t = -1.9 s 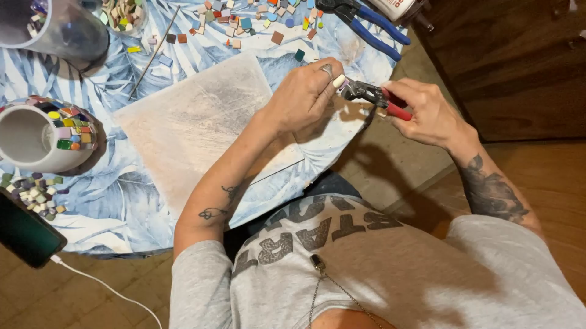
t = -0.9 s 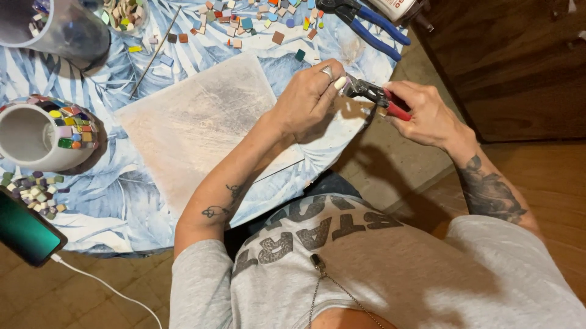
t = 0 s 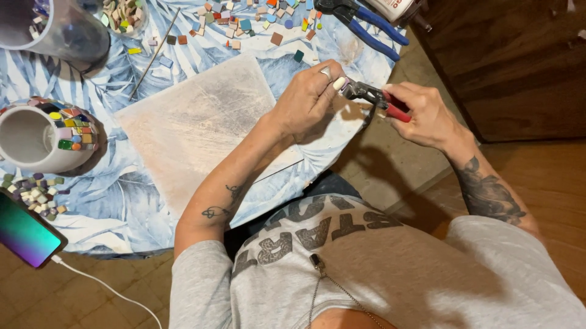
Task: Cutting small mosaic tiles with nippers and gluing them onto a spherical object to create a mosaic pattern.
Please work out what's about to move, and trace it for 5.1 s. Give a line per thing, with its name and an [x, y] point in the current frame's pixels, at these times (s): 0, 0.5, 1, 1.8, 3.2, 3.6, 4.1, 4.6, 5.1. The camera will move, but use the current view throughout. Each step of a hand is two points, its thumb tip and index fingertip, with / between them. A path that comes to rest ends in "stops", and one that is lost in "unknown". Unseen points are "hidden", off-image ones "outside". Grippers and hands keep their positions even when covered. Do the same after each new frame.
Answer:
red-handled tile nippers: [375, 96] [375, 96] [375, 97] [400, 73] [377, 75] [374, 37] [367, 83] stops
small purple mosaic tile: [345, 85] [345, 86] [345, 84] hidden hidden hidden [326, 69] stops
left hand: [333, 84]/[337, 90] [331, 89]/[327, 93] [331, 89]/[330, 94] [345, 87]/[336, 98] [337, 77]/[334, 92] [312, 52]/[309, 70] [320, 61]/[314, 74] [320, 68]/[318, 77] [320, 63]/[320, 77]
right hand: [390, 113]/[381, 96] [390, 112]/[379, 86] [394, 115]/[385, 99] [378, 97]/[382, 83] [353, 91]/[354, 77] [359, 72]/[353, 66] [386, 101]/[379, 84] [392, 106]/[380, 78] [387, 111]/[382, 82]

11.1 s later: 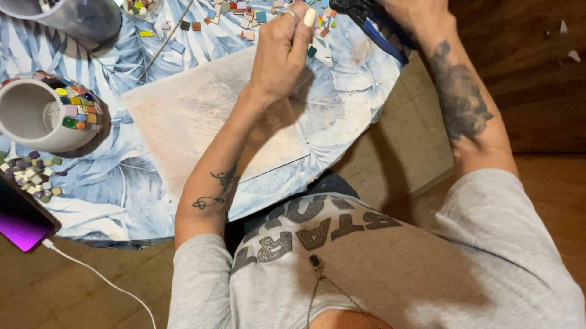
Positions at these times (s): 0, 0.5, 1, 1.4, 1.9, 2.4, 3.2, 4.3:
small purple mosaic tile: hidden hidden hidden [287, 105] [236, 136] [234, 141] hidden hidden
left hand: [309, 18]/[305, 40] [293, 1]/[294, 31] [323, 29]/[326, 51] [277, 99]/[273, 111] [235, 149]/[228, 134] [233, 155]/[225, 141] [262, 198]/[248, 172] [265, 200]/[248, 172]

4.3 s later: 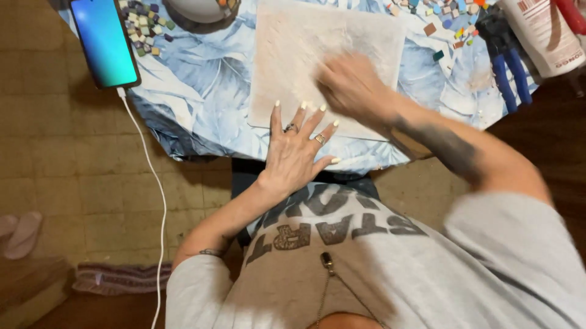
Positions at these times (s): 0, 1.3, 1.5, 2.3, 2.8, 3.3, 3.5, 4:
small purple mosaic tile: hidden [366, 104] [365, 106] [362, 109] [362, 114] [362, 118] stops
left hand: [337, 161]/[336, 127] [356, 125]/[361, 93] [356, 121]/[361, 97] [357, 119]/[363, 103] [357, 120]/[363, 110] [356, 123]/[360, 114] [358, 125]/[361, 116] [364, 128]/[362, 115]
right hand: [320, 83]/[328, 85] [370, 100]/[371, 118] [370, 98]/[372, 120] [366, 101]/[367, 123] [368, 105]/[370, 130] [366, 113]/[369, 130] stops

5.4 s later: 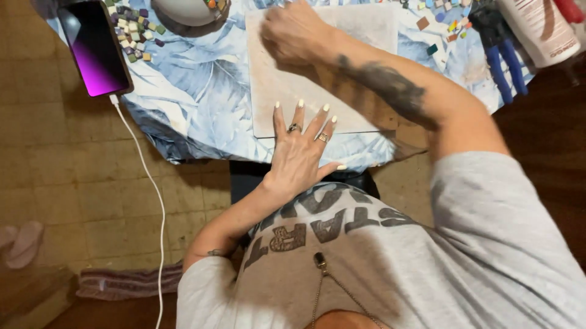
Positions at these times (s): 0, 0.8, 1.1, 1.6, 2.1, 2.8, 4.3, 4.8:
small purple mosaic tile: hidden hidden hidden [363, 118] [362, 121] [350, 126] [351, 116] [337, 125]
left hand: [341, 166]/[334, 119] [343, 169]/[334, 119] [344, 172]/[334, 117] [349, 132]/[357, 108] [334, 133]/[354, 120] [349, 133]/[354, 119] [336, 159]/[333, 128] [336, 134]/[336, 118]
right hand: [273, 43]/[288, 45] [271, 46]/[288, 51] [384, 101]/[399, 107] [368, 116]/[367, 132] [368, 116]/[366, 141] [353, 121]/[352, 142] [353, 113]/[369, 121] [340, 123]/[348, 139]

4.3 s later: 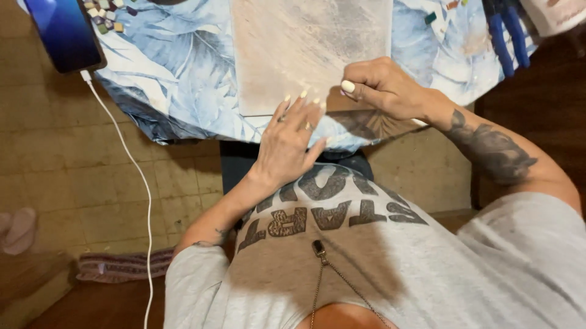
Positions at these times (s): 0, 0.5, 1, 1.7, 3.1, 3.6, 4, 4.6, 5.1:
small purple mosaic tile: [343, 91] [327, 101] [325, 105] hidden [318, 99] [319, 96] [318, 102] hidden hidden
left hand: [328, 138]/[324, 105] [327, 111]/[327, 93] [325, 113]/[325, 96] [326, 145]/[315, 107] [317, 107]/[318, 94] [318, 107]/[319, 91] [318, 109]/[318, 94] [323, 134]/[315, 96] [317, 144]/[316, 108]
right hand: [345, 87]/[363, 97] [331, 98]/[340, 117] [326, 103]/[337, 114] [279, 21]/[282, 28] [326, 94]/[320, 112] [327, 94]/[319, 106] [321, 100]/[318, 121] [341, 96]/[351, 97] [265, 20]/[271, 20]

